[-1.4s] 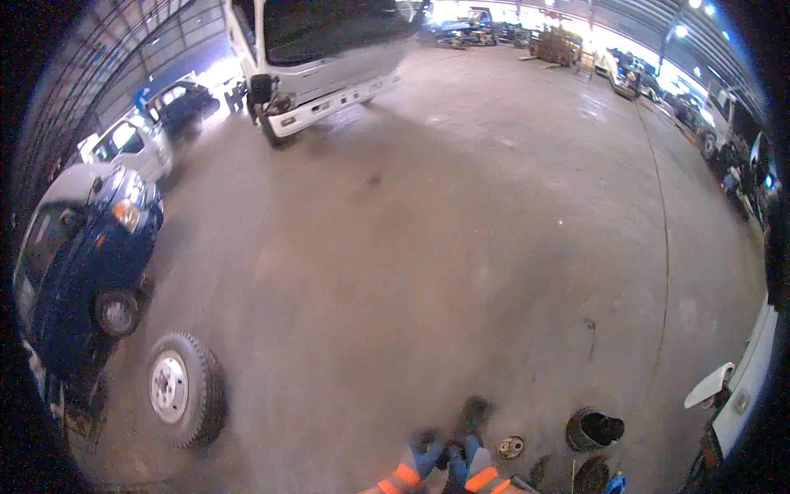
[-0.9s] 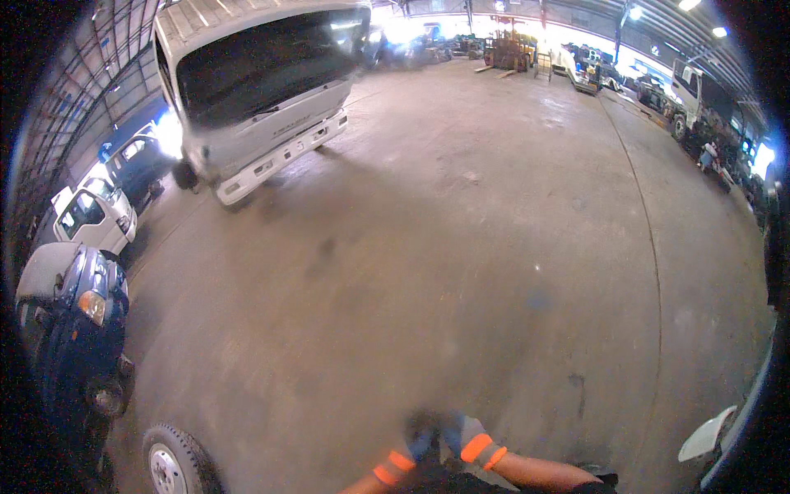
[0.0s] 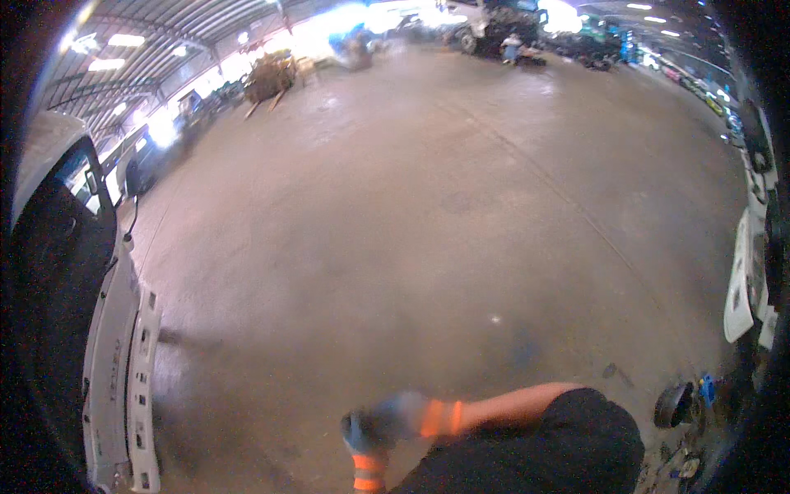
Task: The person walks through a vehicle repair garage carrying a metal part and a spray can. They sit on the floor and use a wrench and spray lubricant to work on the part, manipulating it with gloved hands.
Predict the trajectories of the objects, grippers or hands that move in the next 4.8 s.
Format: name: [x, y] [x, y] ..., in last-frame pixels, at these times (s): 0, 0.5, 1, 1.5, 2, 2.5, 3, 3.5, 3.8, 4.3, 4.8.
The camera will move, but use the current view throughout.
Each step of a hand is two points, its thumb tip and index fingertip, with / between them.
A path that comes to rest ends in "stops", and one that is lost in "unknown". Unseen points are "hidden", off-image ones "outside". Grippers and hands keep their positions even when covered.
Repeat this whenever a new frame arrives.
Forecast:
dark metal mechanical part: [374, 429] [262, 288] [224, 190] [204, 169] [195, 164] [185, 167] [169, 174] [159, 173] [153, 177] [147, 177] [142, 179]
left hand: [351, 413]/[365, 412] [257, 284]/[266, 281] [220, 191]/[224, 191] [201, 173]/[202, 173] [194, 167]/[196, 167] [182, 167]/[183, 168] [168, 172]/[167, 173] [159, 175]/[158, 175] [152, 177]/[151, 179] [146, 179]/[147, 179] [141, 182]/[142, 181]
right hand: [380, 424]/[378, 417] [257, 280]/[253, 280] [223, 185]/[222, 183] [202, 164]/[203, 166] [196, 160]/[194, 159] [186, 165]/[189, 166] [171, 173]/[172, 173] [158, 171]/[159, 172] [154, 177]/[153, 177] [147, 177]/[147, 177] [140, 179]/[140, 178]

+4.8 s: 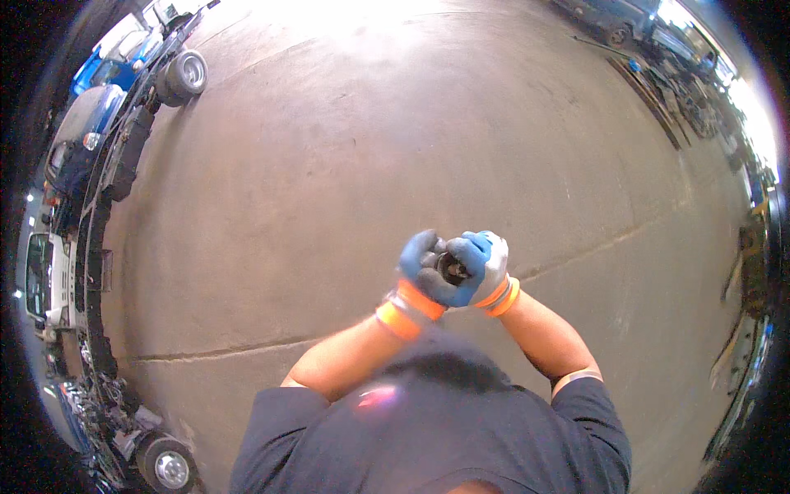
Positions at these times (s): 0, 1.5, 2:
dark metal mechanical part: [451, 266] outside outside
left hand: [434, 237]/[445, 241] outside outside
right hand: [428, 274]/[447, 260] outside outside

